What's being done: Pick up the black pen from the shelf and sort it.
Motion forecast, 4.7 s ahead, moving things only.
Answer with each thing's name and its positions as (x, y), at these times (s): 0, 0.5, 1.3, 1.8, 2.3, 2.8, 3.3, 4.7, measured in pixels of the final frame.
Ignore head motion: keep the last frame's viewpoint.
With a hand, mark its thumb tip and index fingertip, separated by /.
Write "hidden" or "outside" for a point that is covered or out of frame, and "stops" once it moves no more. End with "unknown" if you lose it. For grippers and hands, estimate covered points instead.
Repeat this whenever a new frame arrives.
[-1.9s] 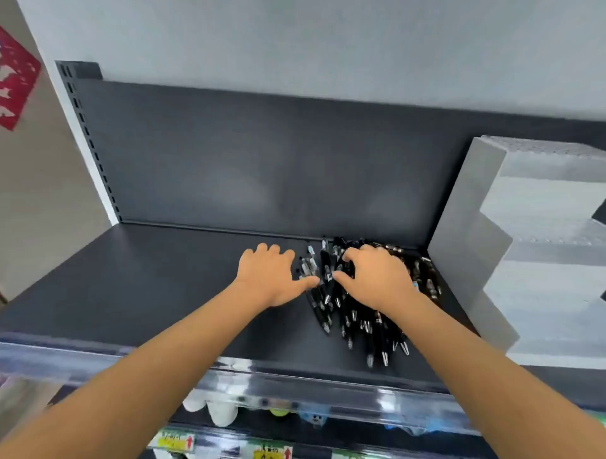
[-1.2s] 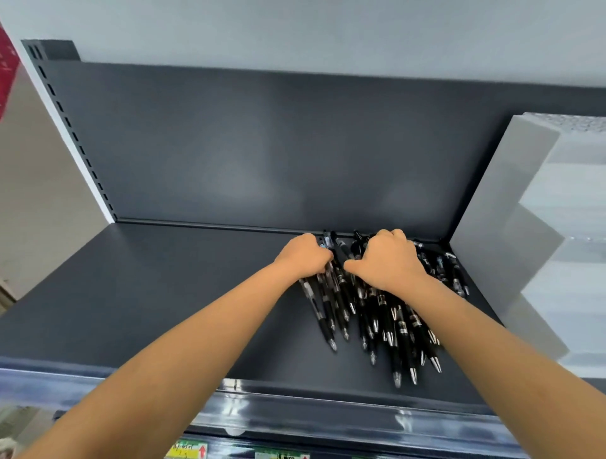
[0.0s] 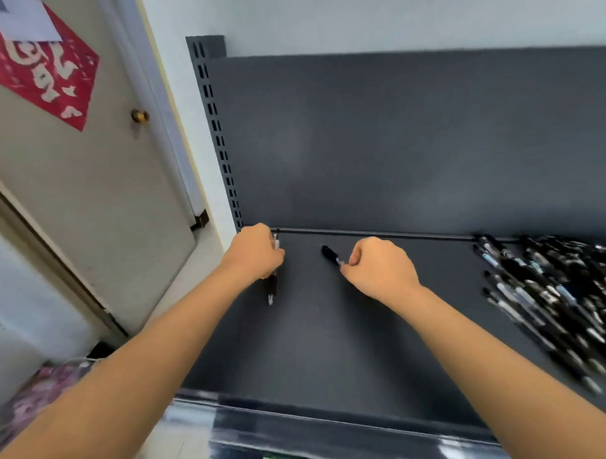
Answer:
black pen with silver tip: (341, 263) (325, 281) stops
black pen with silver tip: hidden hidden hidden outside outside outside outside (344, 277)
clear pen with black grip: hidden hidden hidden hidden hidden outside outside (342, 259)
left hand: (276, 249)/(266, 259) (301, 239)/(279, 233) outside/(584, 252) outside outside outside outside (324, 239)/(313, 244)
right hand: (346, 264)/(354, 268) (331, 254)/(354, 257) outside outside outside outside outside (328, 258)/(338, 244)

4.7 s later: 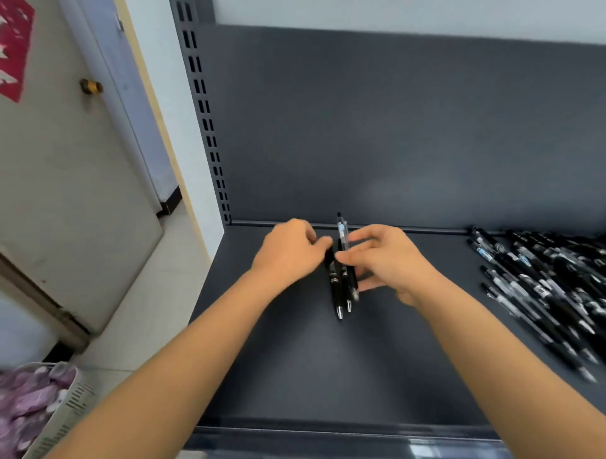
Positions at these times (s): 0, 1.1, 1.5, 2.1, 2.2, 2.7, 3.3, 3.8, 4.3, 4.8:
clear pen with black grip: (347, 257) (288, 269) stops
black pen with silver tip: hidden hidden hidden outside outside outside outside (540, 283) (349, 283) (357, 279)
clear pen with black grip: hidden hidden hidden hidden hidden hidden (605, 255) (373, 258) (256, 270) (249, 273)
left hand: (328, 236)/(314, 241) (560, 259)/(528, 243) (602, 264)/(560, 257) (575, 252)/(553, 266) (564, 253)/(553, 258) (577, 260)/(573, 264) (596, 248)/(589, 257) (365, 249)/(362, 262) (260, 257)/(246, 269) (356, 268)/(340, 269)
right hand: (336, 257)/(344, 242) (594, 276)/(590, 252) outside outside outside outside outside (485, 263)/(486, 262) (326, 272)/(347, 266) (358, 253)/(359, 259)

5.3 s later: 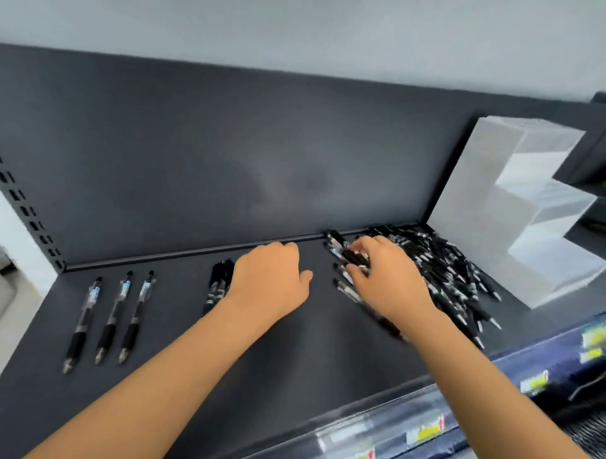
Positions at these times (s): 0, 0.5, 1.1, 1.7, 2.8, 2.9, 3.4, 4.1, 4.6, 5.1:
black pen with silver tip: (230, 301) (248, 299) (248, 299) (248, 299) hidden hidden hidden hidden hidden hidden
pair of clear pens: hidden (374, 303) (374, 312) (357, 289) (68, 319) (59, 321) (92, 325) (99, 321) (105, 318) (105, 318)
pair of black pens: hidden hidden hidden (383, 262) (178, 290) (169, 299) (186, 293) (228, 300) (250, 301) (250, 301)
left hand: (311, 264)/(290, 255) (373, 290)/(355, 287) (364, 285)/(364, 286) (353, 276)/(346, 276) (87, 299)/(77, 289) (82, 304)/(62, 295) (123, 293)/(92, 287) (178, 277)/(164, 260) (259, 272)/(239, 257) (368, 255)/(334, 254)
right hand: (350, 262)/(352, 247) (362, 256)/(371, 256) (374, 268)/(396, 259) (355, 250)/(369, 248) (172, 296)/(176, 307) (162, 304)/(165, 315) (179, 297)/(183, 306) (237, 291)/(247, 305) (279, 267)/(291, 278) (402, 252)/(404, 253)

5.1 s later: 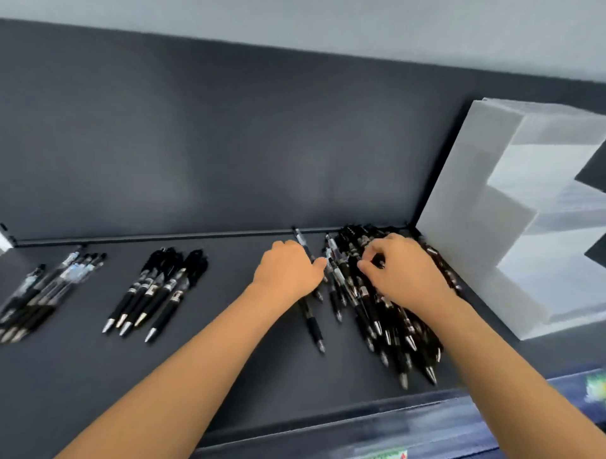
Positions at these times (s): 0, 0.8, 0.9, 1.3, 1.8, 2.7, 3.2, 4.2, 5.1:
pair of clear pens: hidden hidden hidden (322, 264) (338, 235) (331, 242) (174, 273) outside outside
bunch of black pens: hidden hidden (391, 276) (402, 260) (423, 252) (408, 266) (236, 292) (111, 294) (148, 283)
left hand: (323, 256)/(290, 253) (321, 245)/(316, 244) (321, 247)/(316, 245) (326, 254)/(318, 254) (357, 222)/(356, 222) (337, 211)/(339, 214) (187, 230)/(196, 229) (10, 258)/outside (58, 238)/(25, 244)
right hand: (360, 255)/(364, 257) (366, 256)/(392, 266) (378, 237)/(402, 255) (388, 222)/(400, 243) (406, 261)/(414, 258) (384, 279)/(424, 274) (191, 251)/(192, 282) (83, 280)/(92, 282) (126, 264)/(118, 266)

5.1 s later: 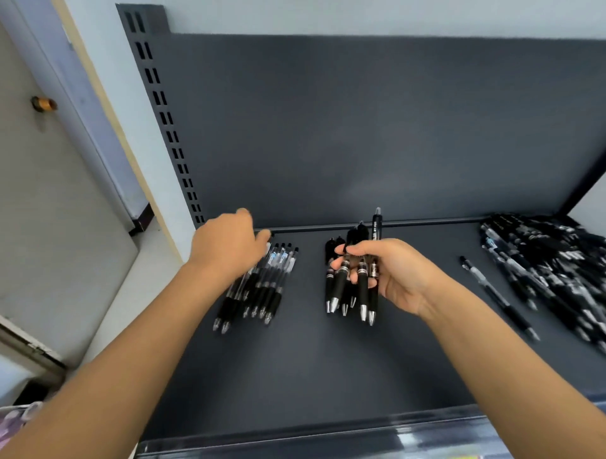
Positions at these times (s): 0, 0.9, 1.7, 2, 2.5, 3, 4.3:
bunch of black pens: (362, 270) (416, 275) (388, 271) stops
left hand: (270, 229)/(243, 234) (358, 253)/(339, 251) (387, 257)/(347, 238) (509, 258)/(464, 231) (560, 230)/(521, 229) (489, 246)/(473, 255) (508, 236)/(495, 247)
right hand: (345, 252)/(334, 254) (385, 268)/(393, 263) (402, 266)/(406, 246) (525, 261)/(518, 242) outside (597, 249)/outside outside

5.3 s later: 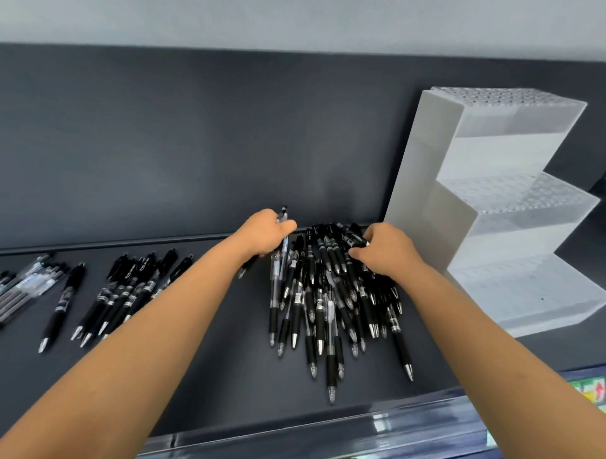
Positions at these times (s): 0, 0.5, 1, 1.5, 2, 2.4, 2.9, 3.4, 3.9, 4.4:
clear pen with black grip: (260, 248) (309, 208) (263, 262) (95, 282) outside outside hidden hidden hidden hidden
clear pen with black grip: (284, 241) (308, 194) (268, 230) (108, 249) (2, 259) (22, 280) outside outside hidden hidden
clear pen with black grip: hidden (332, 239) (289, 274) (129, 292) (16, 303) (38, 307) (48, 297) (75, 272) (85, 272) outside
bunch of black pens: (371, 260) (348, 246) (292, 240) (132, 258) (28, 269) (51, 289) (57, 279) (81, 265) (90, 268) outside
left hand: (290, 223)/(272, 231) (318, 193)/(315, 208) (276, 210)/(288, 220) (103, 254)/(117, 266) outside outside outside outside outside/(1, 244) outside
right hand: (353, 248)/(366, 250) (329, 232)/(322, 238) (265, 250)/(255, 252) (99, 268)/(86, 268) outside (3, 292)/(25, 292) (24, 277)/(46, 279) (58, 277)/(69, 277) (71, 277)/(80, 274) outside

